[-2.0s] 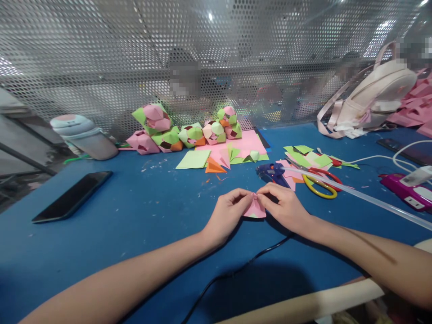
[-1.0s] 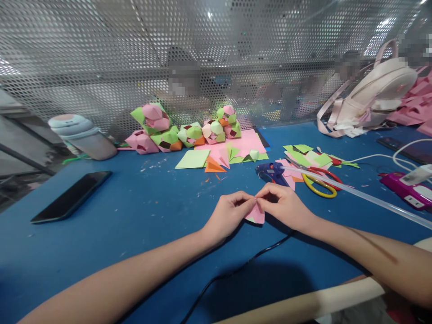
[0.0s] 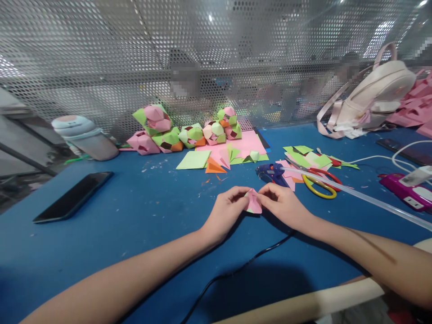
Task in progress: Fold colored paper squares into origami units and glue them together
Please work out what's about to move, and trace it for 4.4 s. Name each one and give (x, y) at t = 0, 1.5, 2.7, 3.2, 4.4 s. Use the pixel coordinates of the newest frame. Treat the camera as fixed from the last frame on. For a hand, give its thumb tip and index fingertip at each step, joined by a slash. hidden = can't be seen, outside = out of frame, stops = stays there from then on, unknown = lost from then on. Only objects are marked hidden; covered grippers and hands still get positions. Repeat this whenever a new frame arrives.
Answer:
small pink folded paper unit: (253, 202) hidden (229, 165) stops
left hand: (250, 198)/(255, 191) (237, 153)/(233, 146) (255, 224)/(252, 214) (252, 225)/(251, 216) (257, 234)/(257, 222)
right hand: (259, 196)/(258, 199) (249, 221)/(248, 223) (249, 217)/(248, 225) (249, 221)/(250, 227) (257, 240)/(252, 242)

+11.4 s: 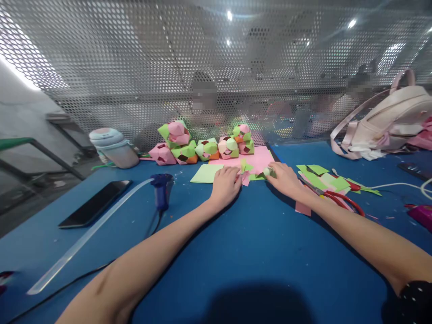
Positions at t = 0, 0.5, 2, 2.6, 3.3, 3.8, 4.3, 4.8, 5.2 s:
orange paper square: (224, 183) (225, 182) (261, 208) (269, 212) (265, 214) (260, 213) (305, 303) outside outside
left hand: (241, 177)/(242, 171) (253, 187)/(253, 186) (255, 205)/(259, 204) (250, 197)/(248, 196) (254, 203)/(254, 201) (245, 204)/(247, 205) (277, 271)/(287, 275) (279, 304)/(289, 316) (287, 315)/outside
right hand: (270, 175)/(267, 168) (269, 180)/(262, 175) (274, 206)/(268, 196) (276, 202)/(272, 192) (274, 212)/(266, 190) (285, 199)/(278, 187) (267, 200)/(261, 191) (230, 220)/(233, 193) (261, 257)/(254, 225)

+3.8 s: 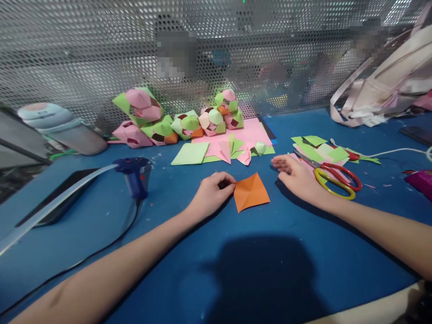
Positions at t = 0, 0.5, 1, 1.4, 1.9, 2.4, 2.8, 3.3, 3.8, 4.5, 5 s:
orange paper square: (250, 193) (299, 295) (289, 320) outside outside outside outside outside (268, 216) (237, 168) (252, 185)
left hand: (234, 184)/(236, 185) (267, 259)/(279, 265) (269, 296)/(280, 309) (279, 307)/outside (278, 305)/outside outside outside (275, 321)/outside (230, 206)/(235, 201) (220, 169)/(216, 164) (242, 186)/(240, 184)
right hand: (278, 176)/(270, 163) (257, 179)/(250, 169) (217, 202)/(221, 173) (253, 238)/(245, 206) (269, 194)/(271, 171) (202, 210)/(204, 180) (245, 179)/(246, 166) (225, 194)/(232, 169) outside/(198, 280) (221, 236)/(213, 201) (261, 189)/(258, 168)

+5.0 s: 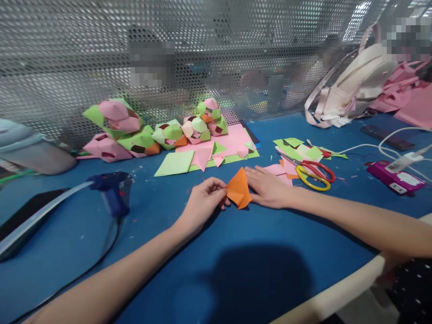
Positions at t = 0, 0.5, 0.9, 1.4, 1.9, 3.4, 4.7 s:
orange paper square: (239, 189) (244, 189) (244, 190) (244, 195) (244, 200) (244, 210) (245, 210)
left hand: (230, 190)/(228, 189) (233, 190)/(230, 189) (230, 190)/(228, 189) (223, 188)/(223, 187) (231, 197)/(232, 194) (225, 204)/(235, 201) (227, 205)/(235, 208)

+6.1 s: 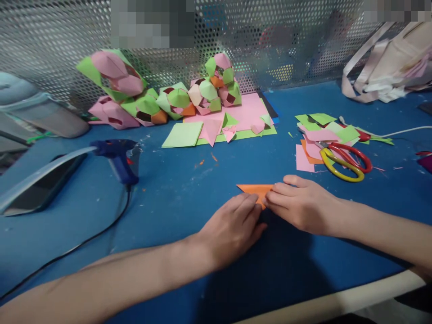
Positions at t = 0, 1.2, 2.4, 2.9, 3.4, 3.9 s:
left hand: (265, 224)/(263, 209) (263, 222)/(260, 212) (272, 243)/(268, 221) (276, 243)/(275, 228) (276, 246)/(268, 222) (274, 228)/(270, 215)
right hand: (276, 207)/(276, 207) (276, 205)/(272, 206) (277, 204)/(269, 205) (258, 240)/(239, 194) (291, 235)/(269, 186) (282, 224)/(271, 193)

